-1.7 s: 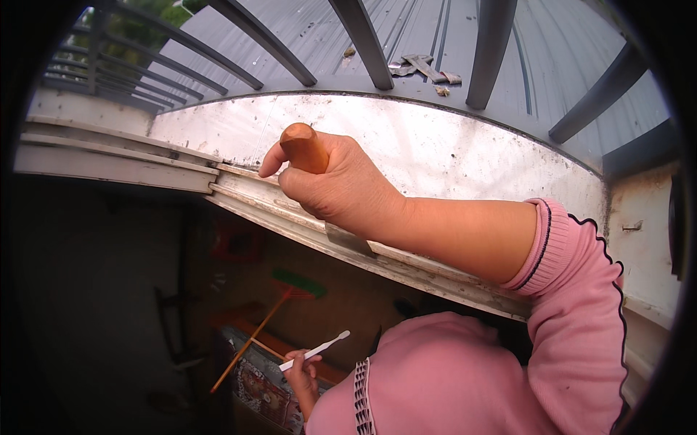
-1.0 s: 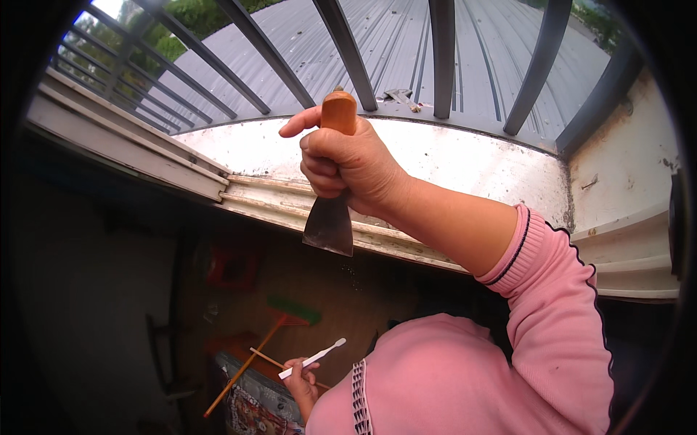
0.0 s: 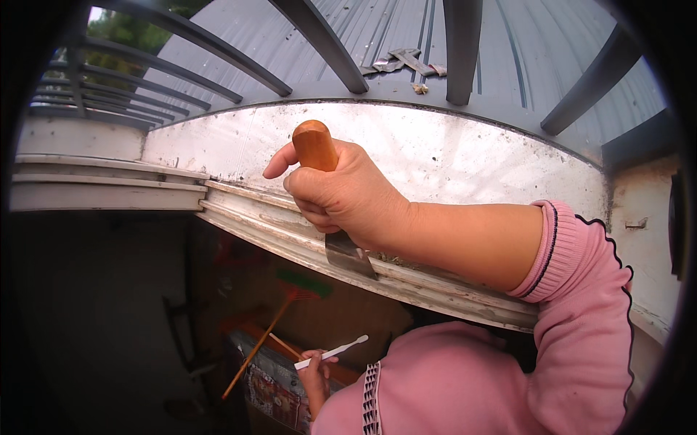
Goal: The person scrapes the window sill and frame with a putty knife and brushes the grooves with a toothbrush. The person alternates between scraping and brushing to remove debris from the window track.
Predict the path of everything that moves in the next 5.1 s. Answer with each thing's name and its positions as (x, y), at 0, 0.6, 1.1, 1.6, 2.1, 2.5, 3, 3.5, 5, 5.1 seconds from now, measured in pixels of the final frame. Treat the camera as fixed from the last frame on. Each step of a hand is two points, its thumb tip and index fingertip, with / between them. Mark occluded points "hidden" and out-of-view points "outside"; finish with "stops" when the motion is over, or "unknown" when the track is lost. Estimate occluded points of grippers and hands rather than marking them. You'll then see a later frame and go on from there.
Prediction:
wooden-handled putty knife: (331, 198) (231, 236) (319, 202) (271, 256) (249, 375) (254, 303) (272, 316) (277, 281) (266, 212) (266, 210)
white toothbrush: (331, 352) (329, 363) (332, 362) (328, 360) (324, 364) (321, 364) (323, 361) (326, 359) (335, 376) (330, 375)
thin wooden stick: (298, 357) (300, 371) (304, 368) (306, 369) (302, 373) (300, 374) (303, 372) (304, 370) (329, 386) (324, 383)
left hand: (317, 352)/(317, 353) (315, 363)/(316, 365) (318, 362)/(320, 364) (316, 361)/(317, 362) (310, 365)/(311, 365) (307, 366)/(308, 367) (310, 364)/(310, 364) (311, 362)/(313, 363) (324, 377)/(329, 375) (321, 376)/(325, 375)
right hand: (293, 187)/(279, 183) (199, 257)/(183, 253) (282, 176)/(268, 166) (239, 278)/(222, 274) (240, 368)/(223, 366) (238, 310)/(222, 308) (258, 312)/(239, 313) (260, 291)/(241, 293) (219, 186)/(216, 178) (207, 187)/(203, 179)

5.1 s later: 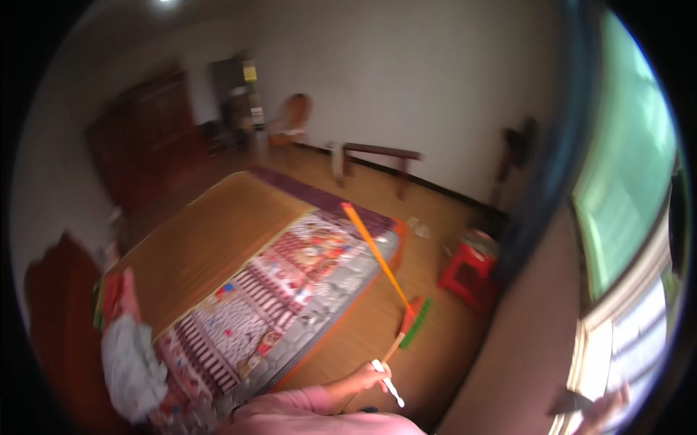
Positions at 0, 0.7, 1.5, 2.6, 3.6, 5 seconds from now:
wooden-handled putty knife: (583, 405) (613, 406) hidden (571, 412) outside (573, 434)
white toothbrush: (388, 383) (411, 376) (513, 349) (501, 352) (490, 361) (463, 371)
thin wooden stick: (376, 372) (402, 361) (515, 323) (499, 330) (487, 339) (455, 353)
left hand: (389, 374)/(388, 378) (413, 363)/(411, 362) (518, 329)/(517, 331) (503, 334)/(503, 334) (492, 343)/(492, 342) (463, 356)/(464, 355)
right hand: (607, 378)/(608, 372) (626, 386)/(628, 377) unknown

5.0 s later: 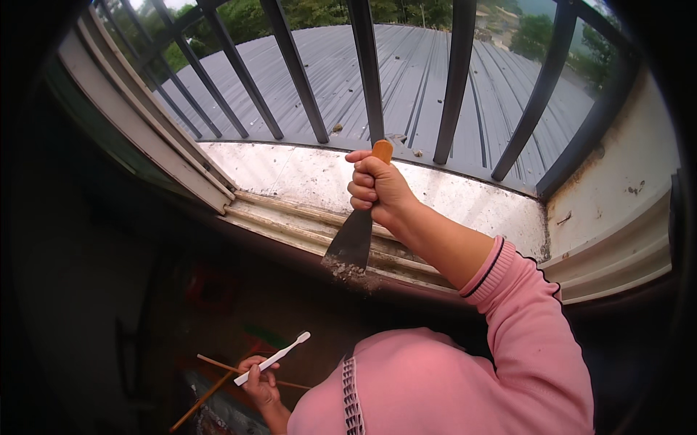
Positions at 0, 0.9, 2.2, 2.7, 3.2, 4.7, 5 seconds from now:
wooden-handled putty knife: (364, 207) (328, 232) (395, 235) (431, 246) (459, 249) (361, 196) (338, 219)
white toothbrush: (272, 359) (261, 368) (268, 355) (268, 352) (268, 350) (276, 352) (272, 359)
thin wooden stick: (252, 374) (243, 383) (250, 368) (249, 364) (249, 360) (253, 363) (250, 372)
right hand: (355, 168)/(350, 161) (312, 238)/(297, 240) (374, 245)/(359, 249) (410, 250)/(396, 253) (434, 255)/(421, 256) (337, 207)/(327, 210) (324, 228)/(312, 232)

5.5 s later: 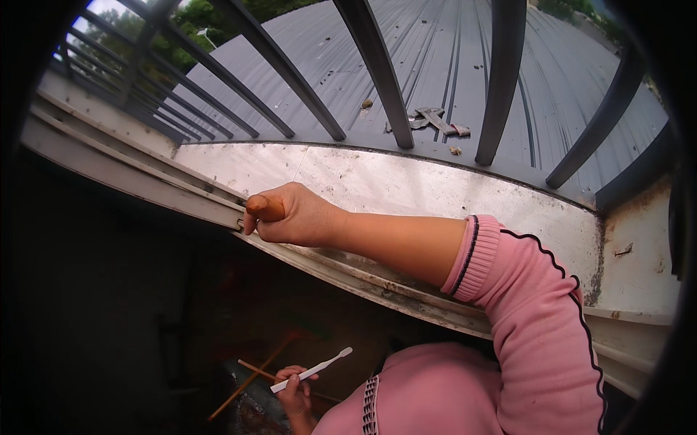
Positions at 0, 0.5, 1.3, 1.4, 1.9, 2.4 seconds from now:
wooden-handled putty knife: (270, 210) (250, 177) (361, 223) (348, 218) (312, 208) (404, 222)
white toothbrush: (311, 371) (297, 370) (296, 361) (295, 362) (238, 320) (271, 295)
thin wooden stick: (286, 384) (274, 385) (273, 375) (274, 377) (209, 348) (235, 310)
left hand: (293, 377)/(293, 373) (280, 376)/(279, 373) (280, 366)/(279, 363) (279, 367)/(278, 364) (218, 340)/(218, 331) (245, 300)/(247, 296)
right hand: (260, 232)/(251, 236) (237, 191)/(229, 192) (335, 222)/(324, 219) (315, 224)/(301, 222) (276, 219)/(266, 218) (385, 191)/(379, 179)

